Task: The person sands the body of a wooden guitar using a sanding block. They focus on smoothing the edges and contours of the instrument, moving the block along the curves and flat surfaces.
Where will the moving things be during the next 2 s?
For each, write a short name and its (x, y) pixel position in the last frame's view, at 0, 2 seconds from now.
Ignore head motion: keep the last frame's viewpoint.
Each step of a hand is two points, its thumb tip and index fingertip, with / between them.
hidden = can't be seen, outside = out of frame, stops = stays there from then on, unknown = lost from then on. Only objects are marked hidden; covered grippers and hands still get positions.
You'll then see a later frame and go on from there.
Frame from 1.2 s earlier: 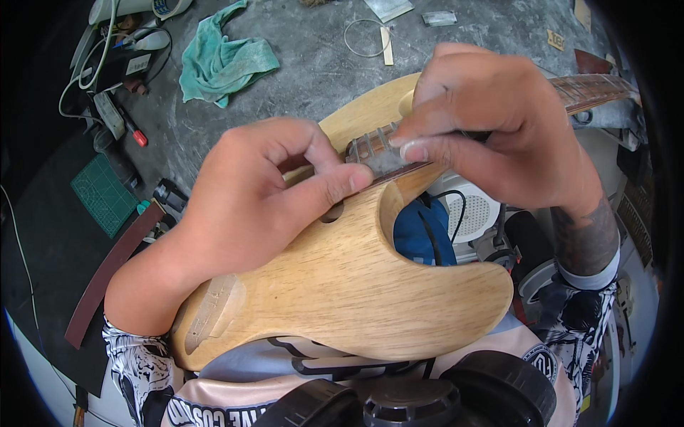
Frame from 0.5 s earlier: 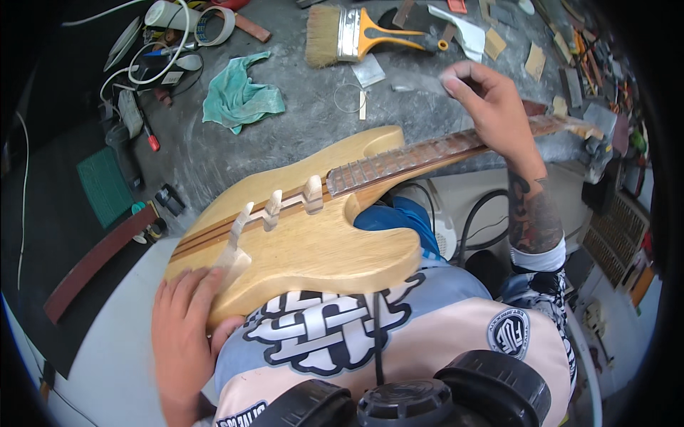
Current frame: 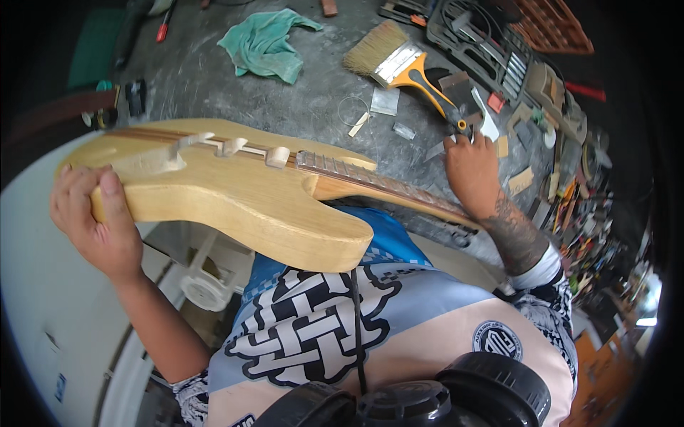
right hand: (447, 156)/(452, 149) (324, 169)/(337, 167)

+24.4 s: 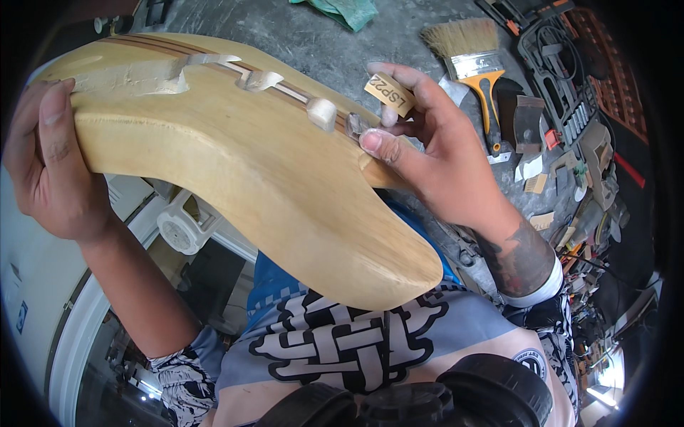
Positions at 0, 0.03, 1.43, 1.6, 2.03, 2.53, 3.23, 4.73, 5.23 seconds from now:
wooden electric guitar: (251, 155) (251, 156) (239, 139) (236, 134) (241, 133) (255, 135) (226, 162) (224, 161) (220, 160)
small tan sandpaper piece printed LSP22: (389, 93) (386, 93) hidden (479, 104) stops
gray sandpaper square with brown backing: (454, 90) (454, 90) (454, 90) (454, 90) (452, 93) (501, 110) (432, 154) (392, 156) (377, 137)
left hand: (49, 106)/(68, 83) (50, 104)/(68, 83) (87, 81)/(80, 83) (87, 89)/(81, 89) (81, 83)/(80, 79) (96, 66)/(90, 70) (98, 127)/(88, 128) (90, 112)/(79, 117) (89, 111)/(79, 116)
right hand: (364, 150)/(377, 69) (362, 150)/(375, 69) (467, 85)/(476, 53) (493, 71)/(498, 50) (455, 124)/(456, 103) (489, 111)/(493, 105) (427, 163)/(433, 150) (377, 159)/(389, 143) (368, 150)/(384, 135)

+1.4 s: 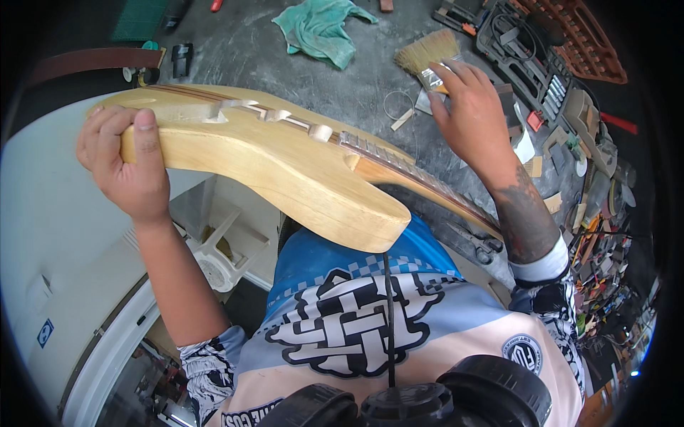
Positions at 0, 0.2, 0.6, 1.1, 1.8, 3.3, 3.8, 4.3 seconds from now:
wooden electric guitar: (262, 158) (259, 155) (263, 156) (273, 152) (254, 173) (252, 171) stops
gray sandpaper square with brown backing: (425, 102) (425, 102) (429, 103) (464, 103) (398, 144) (371, 152) (359, 142) (353, 133)
left hand: (147, 113)/(141, 114) (148, 119)/(142, 118) (142, 114)/(140, 112) (156, 103)/(149, 106) (157, 147)/(148, 147) (151, 135)/(142, 138) stops
right hand: (436, 92)/(437, 63) (457, 73)/(458, 54) (442, 131)/(439, 112) (462, 109)/(465, 103) (406, 158)/(411, 148) (367, 163)/(375, 150) (360, 158)/(371, 145) (355, 155)/(366, 141)

